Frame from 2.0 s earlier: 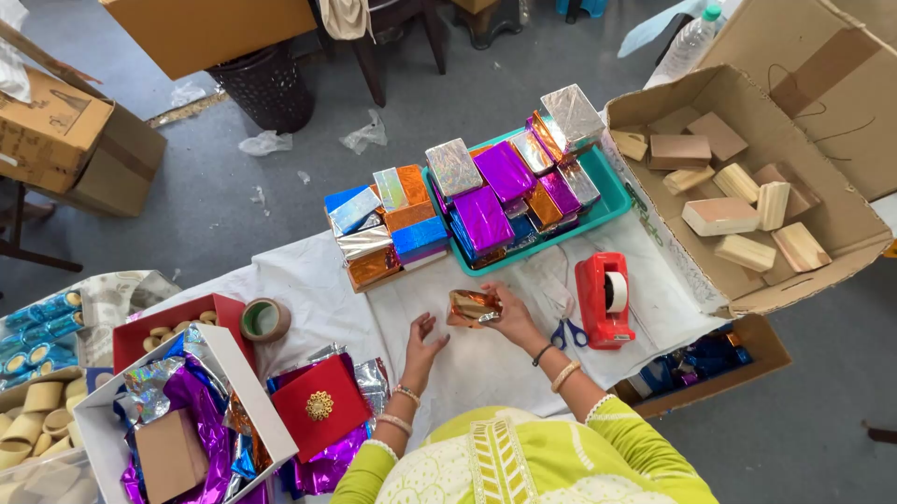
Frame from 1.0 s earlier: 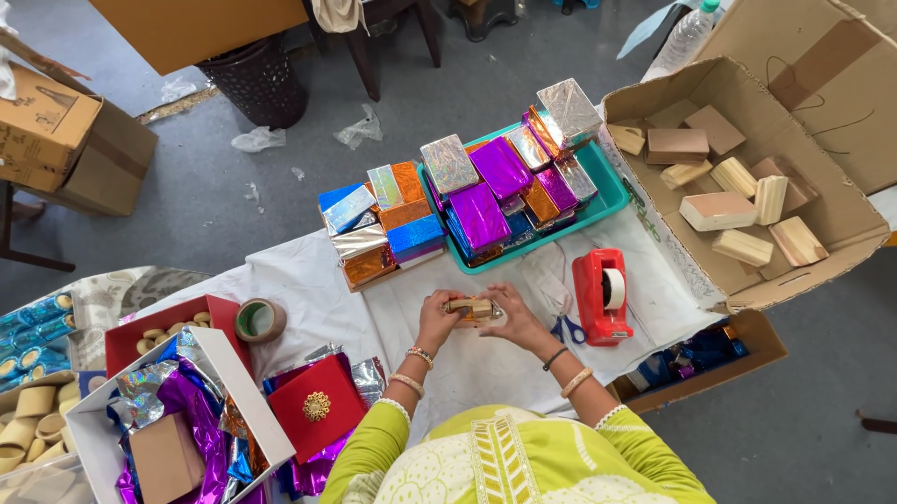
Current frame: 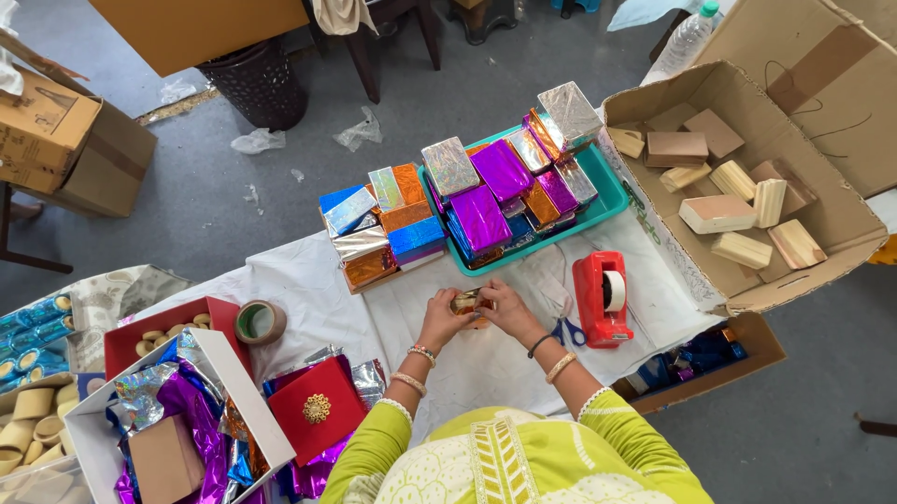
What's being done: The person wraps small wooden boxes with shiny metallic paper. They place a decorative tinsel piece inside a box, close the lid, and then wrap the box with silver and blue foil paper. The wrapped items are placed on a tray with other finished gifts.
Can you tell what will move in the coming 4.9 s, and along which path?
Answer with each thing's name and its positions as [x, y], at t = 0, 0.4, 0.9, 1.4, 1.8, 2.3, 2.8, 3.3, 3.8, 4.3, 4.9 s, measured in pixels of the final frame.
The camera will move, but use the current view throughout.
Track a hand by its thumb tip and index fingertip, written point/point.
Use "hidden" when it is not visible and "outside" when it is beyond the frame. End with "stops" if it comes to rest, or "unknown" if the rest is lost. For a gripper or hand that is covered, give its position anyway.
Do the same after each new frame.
right hand: [478, 311]/[481, 302] [485, 307]/[490, 281] [492, 309]/[505, 285] [484, 312]/[486, 296] [483, 313]/[490, 294] [494, 305]/[507, 291] [488, 311]/[496, 296] [479, 315]/[485, 298] [480, 309]/[487, 294] [479, 317]/[483, 299] [480, 318]/[474, 308]

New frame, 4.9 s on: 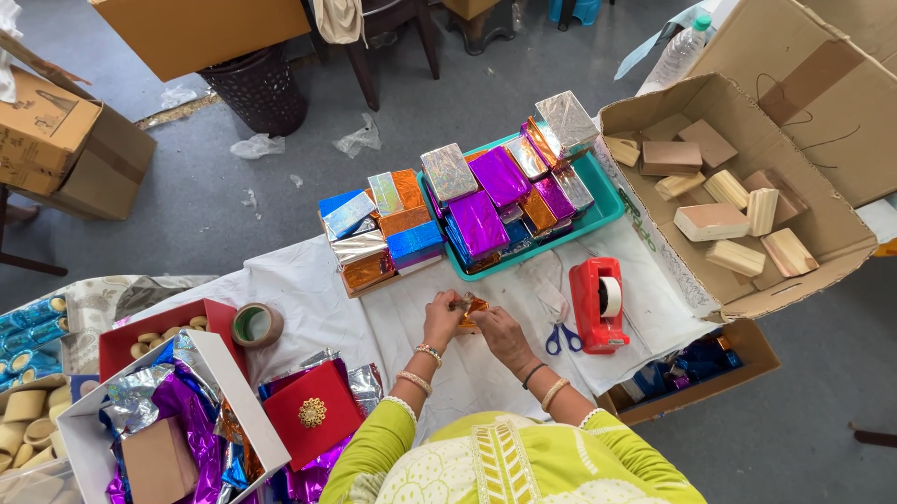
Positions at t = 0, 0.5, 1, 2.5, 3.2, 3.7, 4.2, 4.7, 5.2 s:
left hand: [463, 307]/[461, 302] [456, 327]/[441, 313] [453, 317]/[448, 315] [460, 310]/[449, 301] [459, 316]/[457, 311] [468, 330]/[467, 312] [465, 345]/[465, 319] stops

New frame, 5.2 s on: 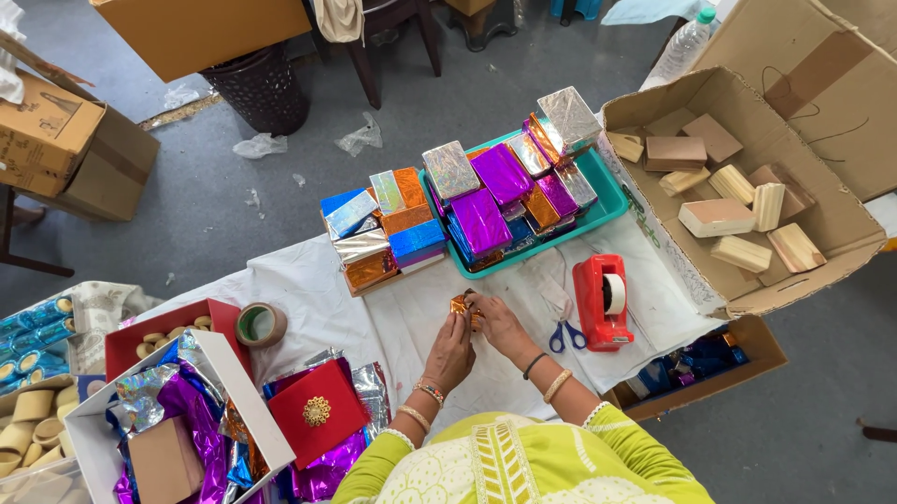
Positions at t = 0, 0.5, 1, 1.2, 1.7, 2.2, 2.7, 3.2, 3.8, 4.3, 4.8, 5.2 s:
right hand: [480, 318]/[469, 297] [476, 298]/[465, 282] [470, 284]/[466, 278] [476, 306]/[468, 283] [472, 293]/[468, 284] [471, 297]/[465, 283] [462, 303]/[469, 284] [469, 304]/[469, 300] [471, 305]/[468, 290] [469, 299]/[473, 290] [470, 291]/[467, 287] [471, 288]/[474, 278]

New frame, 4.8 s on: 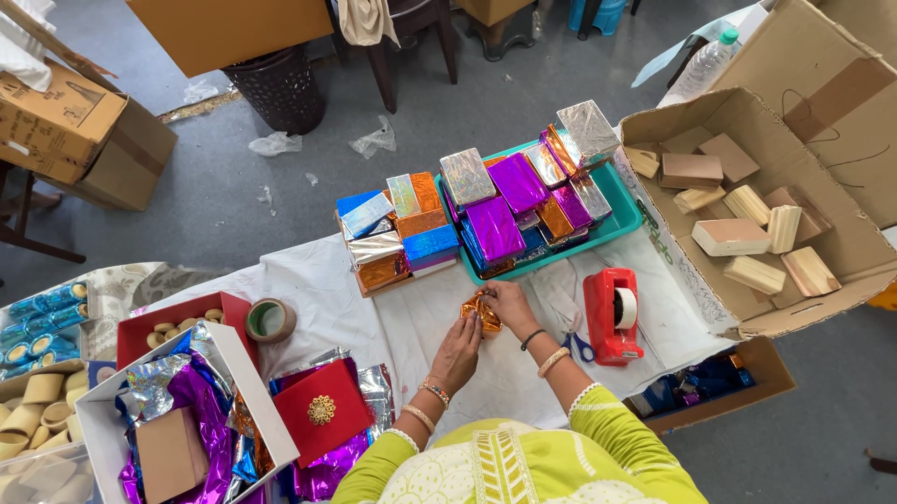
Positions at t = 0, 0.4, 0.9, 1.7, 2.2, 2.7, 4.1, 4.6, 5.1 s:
left hand: [471, 344]/[477, 317] [470, 343]/[477, 317] [469, 343]/[477, 317] [468, 346]/[478, 321] [468, 350]/[477, 326] [468, 358]/[476, 332] [474, 366]/[483, 333] [473, 365]/[479, 332] [463, 349]/[470, 324]
right hand: [482, 295]/[479, 290] [483, 292]/[486, 281] [478, 299]/[482, 293] [484, 315]/[482, 312] [484, 318]/[482, 314] [483, 322]/[481, 319] stops

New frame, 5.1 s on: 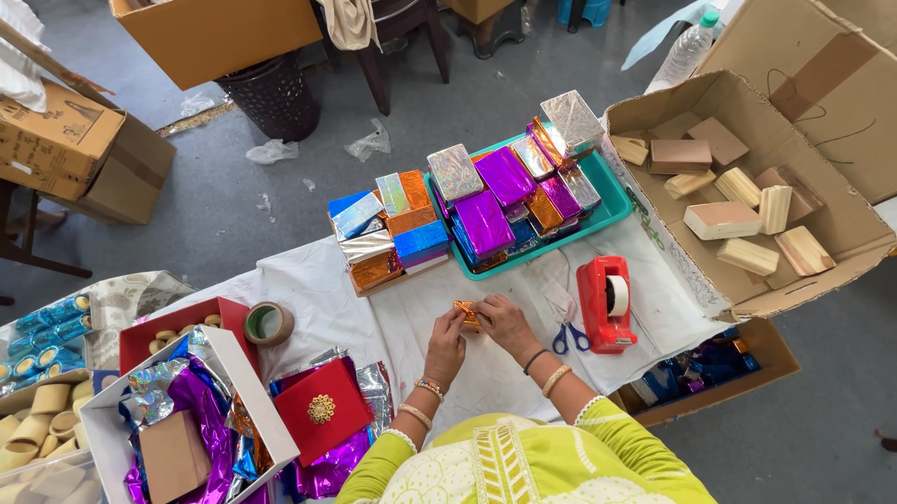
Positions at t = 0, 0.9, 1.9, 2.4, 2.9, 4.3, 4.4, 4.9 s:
left hand: [457, 337]/[464, 312] [452, 336]/[462, 310] [469, 315]/[465, 302] [471, 318]/[471, 309] [466, 332]/[471, 309] [457, 324]/[471, 303] stops

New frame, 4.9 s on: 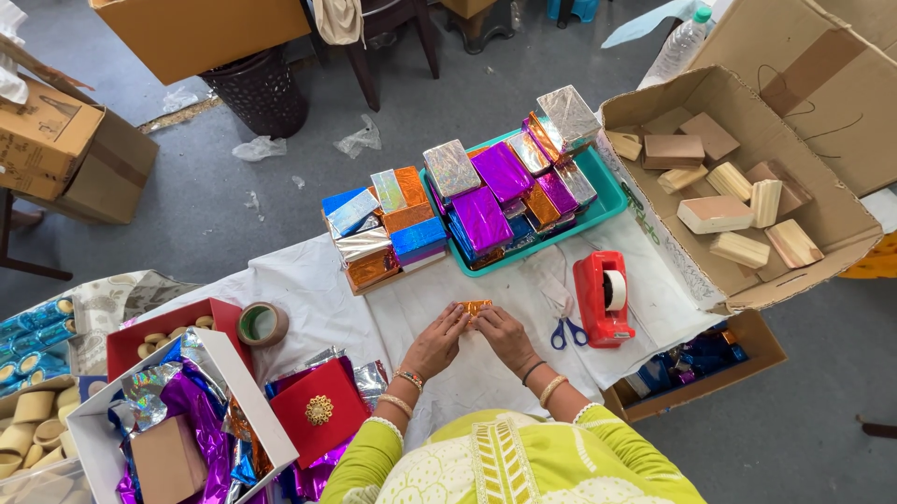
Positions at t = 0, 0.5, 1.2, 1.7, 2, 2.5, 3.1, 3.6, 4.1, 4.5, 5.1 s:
right hand: [478, 328]/[475, 320] [532, 335]/[533, 326] [617, 321]/[622, 322] [622, 326]/[623, 327] [620, 334]/[625, 334] [620, 341]/[622, 341] [608, 347]/[613, 348] [498, 326]/[500, 322] [468, 309]/[474, 308] stops

